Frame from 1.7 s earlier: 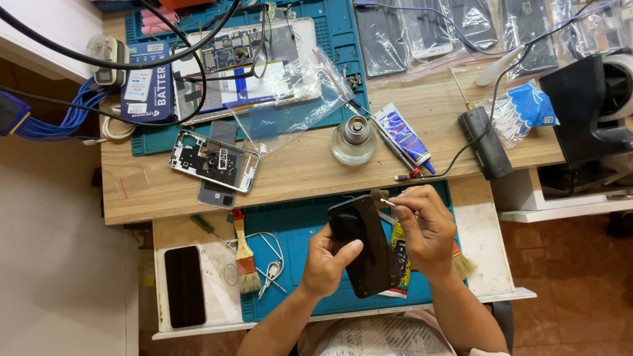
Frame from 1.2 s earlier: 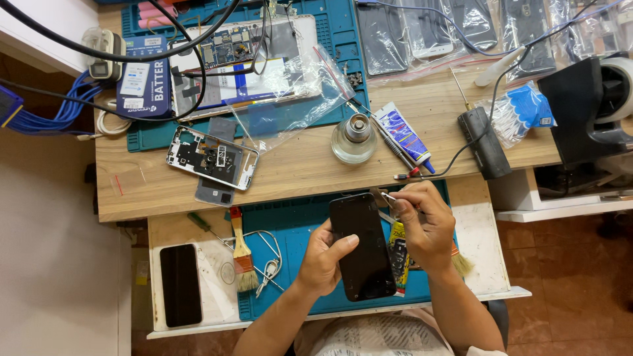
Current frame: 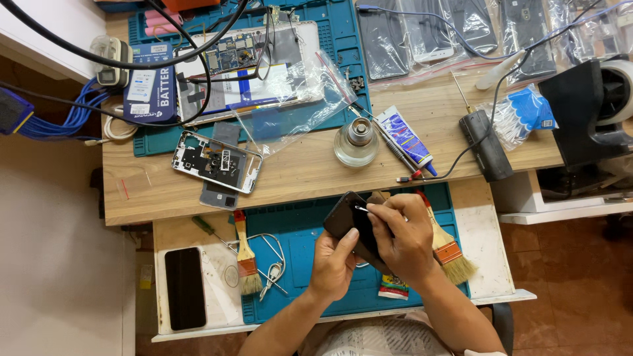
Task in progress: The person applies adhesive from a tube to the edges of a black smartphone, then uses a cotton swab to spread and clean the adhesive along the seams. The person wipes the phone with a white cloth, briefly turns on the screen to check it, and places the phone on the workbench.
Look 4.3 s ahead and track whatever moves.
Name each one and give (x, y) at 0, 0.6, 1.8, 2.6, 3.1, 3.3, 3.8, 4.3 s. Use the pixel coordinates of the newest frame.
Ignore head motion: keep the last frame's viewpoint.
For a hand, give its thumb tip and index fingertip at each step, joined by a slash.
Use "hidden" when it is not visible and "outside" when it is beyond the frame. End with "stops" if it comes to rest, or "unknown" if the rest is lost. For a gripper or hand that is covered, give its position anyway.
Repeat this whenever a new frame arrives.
cotton swab: (363, 210) (364, 202) (364, 201) (364, 202) (364, 200) (365, 200) (372, 199) (363, 201)

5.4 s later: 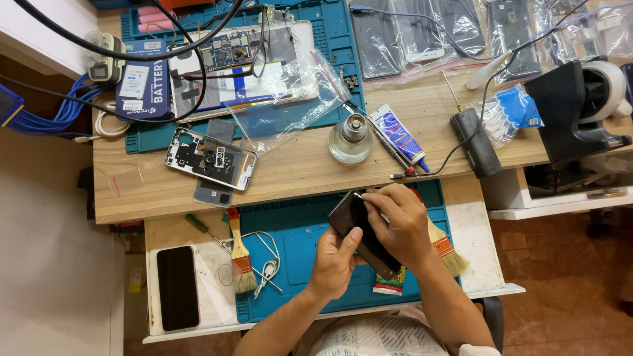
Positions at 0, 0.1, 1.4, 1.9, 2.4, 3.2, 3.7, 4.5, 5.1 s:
black smartphone: (363, 234) (363, 235) (363, 234) (366, 235) (355, 229) (354, 230) (359, 233) (360, 233) (338, 229)
cotton swab: (360, 196) (359, 196) (353, 199) (379, 194) (371, 203) (367, 200) (387, 206) (391, 211) (375, 220)
left hand: (359, 236)/(364, 224) (359, 236)/(364, 222) (360, 237)/(365, 225) (356, 235)/(361, 224) (351, 237)/(353, 226) (360, 244)/(359, 225) (355, 239)/(358, 228) (350, 235)/(354, 224) (332, 228)/(336, 227)
right hand: (369, 205)/(366, 201) (368, 205)/(365, 199) (365, 209)/(362, 203) (388, 202)/(386, 198) (380, 209)/(378, 208) (373, 217)/(353, 205) (390, 224)/(378, 221) (395, 211)/(381, 206) (389, 225)/(370, 209)

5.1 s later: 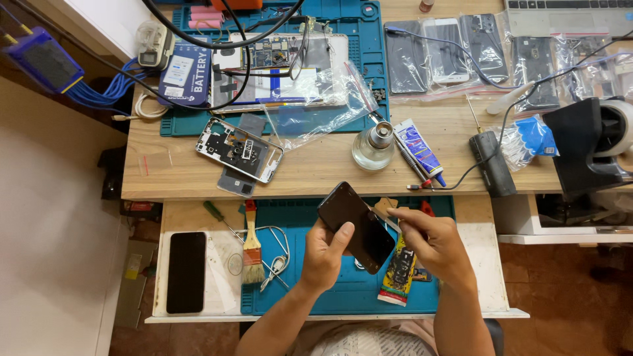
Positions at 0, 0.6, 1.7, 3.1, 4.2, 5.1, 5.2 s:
black smartphone: (357, 227) (367, 226) (369, 225) (329, 213) (310, 209) (300, 212) (297, 208)
left hand: (351, 225)/(355, 226) (377, 247)/(374, 224) (374, 241)/(373, 218) (313, 217)/(308, 199) (299, 213)/(291, 195) (315, 215)/(311, 197) (314, 215)/(310, 196)
right hand: (406, 230)/(389, 213) (360, 238)/(368, 202) (361, 264)/(367, 236) (464, 212)/(463, 226) (366, 222)/(344, 205) outside outside

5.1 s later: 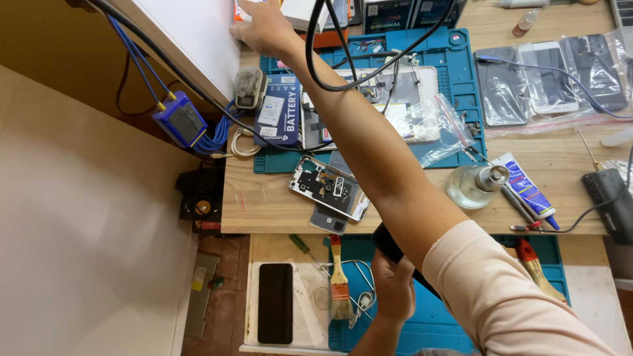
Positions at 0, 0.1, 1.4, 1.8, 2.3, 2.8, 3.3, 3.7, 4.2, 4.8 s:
black smartphone: (398, 252) (393, 246) (409, 250) (413, 252) (415, 254) (417, 255) (423, 258) (435, 264) (442, 264) (458, 275)
white tissue cloth: hidden hidden outside (561, 215) (552, 213) (596, 186) (583, 274) (541, 297) (521, 294) (505, 293)
left hand: (415, 257)/(408, 236) (413, 256)/(405, 235) (400, 256)/(390, 231) (405, 260)/(392, 234) (406, 261)/(394, 235) (410, 264)/(399, 237) (416, 267)/(404, 240) (431, 273)/(417, 242) (440, 273)/(432, 252) (463, 283)/(459, 263)
right hand: (225, 24)/outside (229, 24)/(239, 23) outside (523, 183)/(518, 186) (502, 197)/(503, 188) (516, 187)/(503, 192) (562, 228)/(556, 213) (536, 258)/(512, 247) (506, 263)/(504, 254) (488, 264)/(486, 260)

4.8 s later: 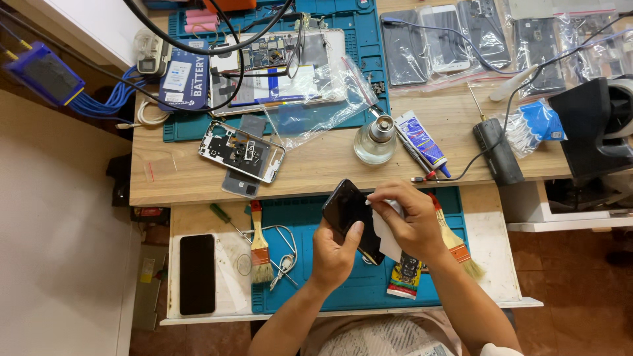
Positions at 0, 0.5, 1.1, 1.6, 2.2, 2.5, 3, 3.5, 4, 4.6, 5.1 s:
black smartphone: (354, 222) (356, 222) (361, 221) (364, 223) (366, 226) (368, 226) (371, 229) stops
white tissue cloth: (388, 231) (397, 227) (404, 230) (401, 217) (393, 214) (388, 209) (370, 191) (365, 189) (371, 193) stops
left hand: (358, 228)/(356, 211) (357, 230)/(355, 212) (358, 228)/(356, 211) (364, 230)/(363, 215) (364, 231)/(364, 216) (366, 233)/(366, 220) (372, 234)/(373, 224) (376, 235)/(371, 216) (373, 233)/(370, 221) (377, 236)/(374, 222) (376, 236)/(378, 225)
right hand: (375, 207)/(371, 203) (377, 211)/(375, 191) (395, 206)/(387, 198) (385, 201)/(384, 197) (375, 201)/(373, 194) (375, 202)/(372, 198) (372, 196)/(370, 193) (374, 199)/(370, 194) (379, 197)/(376, 197) (376, 199)/(373, 197) (374, 200)/(372, 197)

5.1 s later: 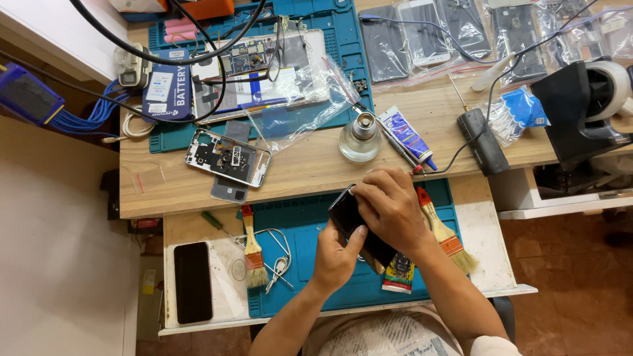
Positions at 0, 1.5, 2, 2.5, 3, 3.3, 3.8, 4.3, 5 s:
white tissue cloth: (352, 191) (346, 194) (352, 193) (333, 222) (337, 206) (356, 200) (350, 213) (387, 187) (356, 205)
right hand: (358, 197)/(355, 195) (350, 203)/(346, 201) (356, 199)/(354, 197) (339, 223)/(335, 226) (344, 210)/(341, 208) (362, 204)/(358, 202) (356, 214)/(353, 215) (390, 189)/(386, 187) (361, 209)/(357, 207)

